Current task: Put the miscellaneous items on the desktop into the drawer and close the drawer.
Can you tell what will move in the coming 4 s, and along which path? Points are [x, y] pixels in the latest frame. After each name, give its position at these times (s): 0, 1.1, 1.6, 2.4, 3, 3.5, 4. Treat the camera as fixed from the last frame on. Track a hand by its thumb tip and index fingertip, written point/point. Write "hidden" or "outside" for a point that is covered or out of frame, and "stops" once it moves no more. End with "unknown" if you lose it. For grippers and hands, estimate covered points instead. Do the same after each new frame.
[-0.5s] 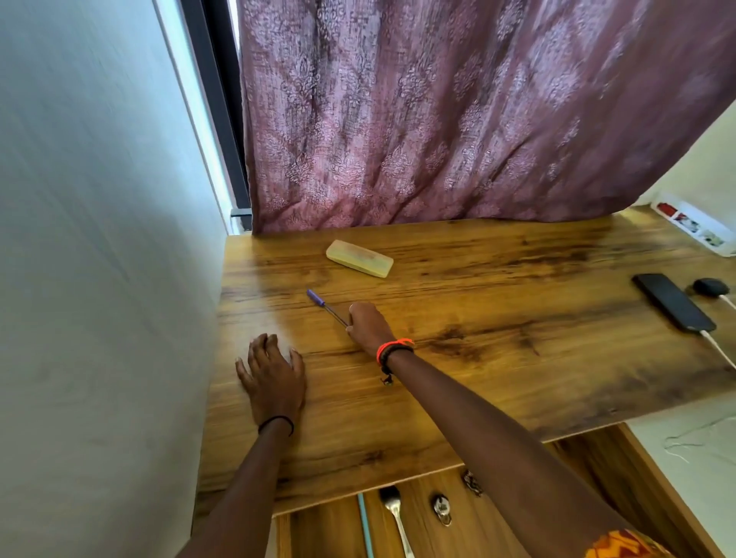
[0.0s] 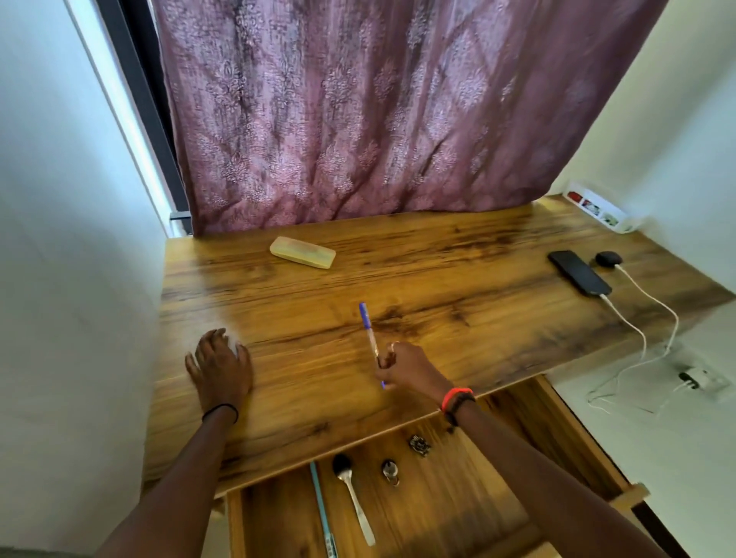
blue-capped ballpoint pen: [373, 344] [453, 448] stops
pale yellow plastic case: [302, 252] [302, 252] [302, 252] [302, 252] [300, 250] [342, 277] [416, 350]
left hand: [236, 349]/[222, 337] [284, 361]/[275, 351] [281, 359]/[269, 349] [300, 320]/[282, 311] [301, 316]/[285, 308] [299, 317]/[284, 306] [310, 343]/[299, 324]
right hand: [379, 375]/[385, 369] [460, 476]/[465, 467] [479, 435]/[484, 425] [375, 271]/[374, 273] [320, 266]/[313, 247] [350, 291]/[350, 270] [415, 369]/[428, 344]

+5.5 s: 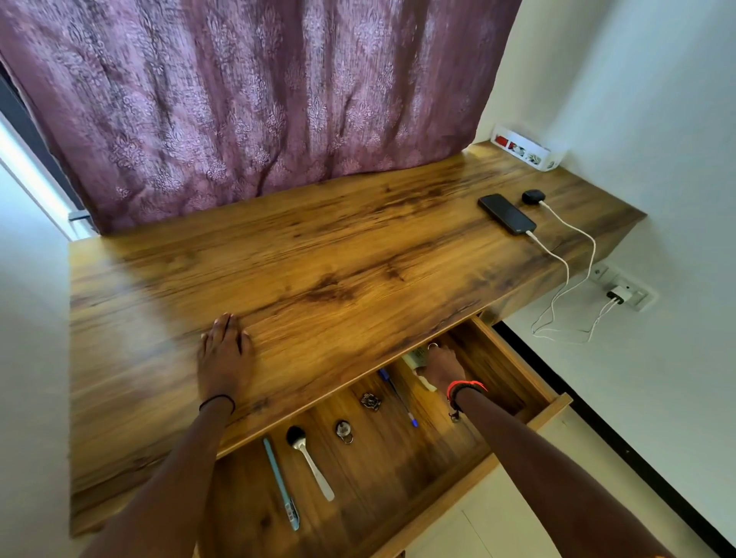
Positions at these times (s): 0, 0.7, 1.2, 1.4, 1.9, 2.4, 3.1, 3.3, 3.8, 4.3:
wooden desk drawer: [374, 454] [374, 454] [374, 454] [374, 454] [380, 473] [378, 462] [359, 431] [357, 429] [346, 412] [342, 401]
left hand: [243, 334]/[231, 317] [243, 333]/[230, 319] [318, 402]/[311, 379] [363, 445]/[362, 424] [419, 526]/[418, 500] [401, 508]/[388, 492] [340, 473]/[338, 485] [322, 487]/[333, 479] [309, 477]/[298, 454] [305, 456]/[302, 434]
right hand: [416, 371]/[430, 355] [436, 381]/[437, 382] [424, 414]/[427, 410] [420, 436]/[423, 438] [441, 533]/[434, 495] [433, 505]/[426, 475] [415, 434]/[422, 430] [421, 414]/[432, 410] [419, 387]/[416, 375] [429, 377]/[422, 354]

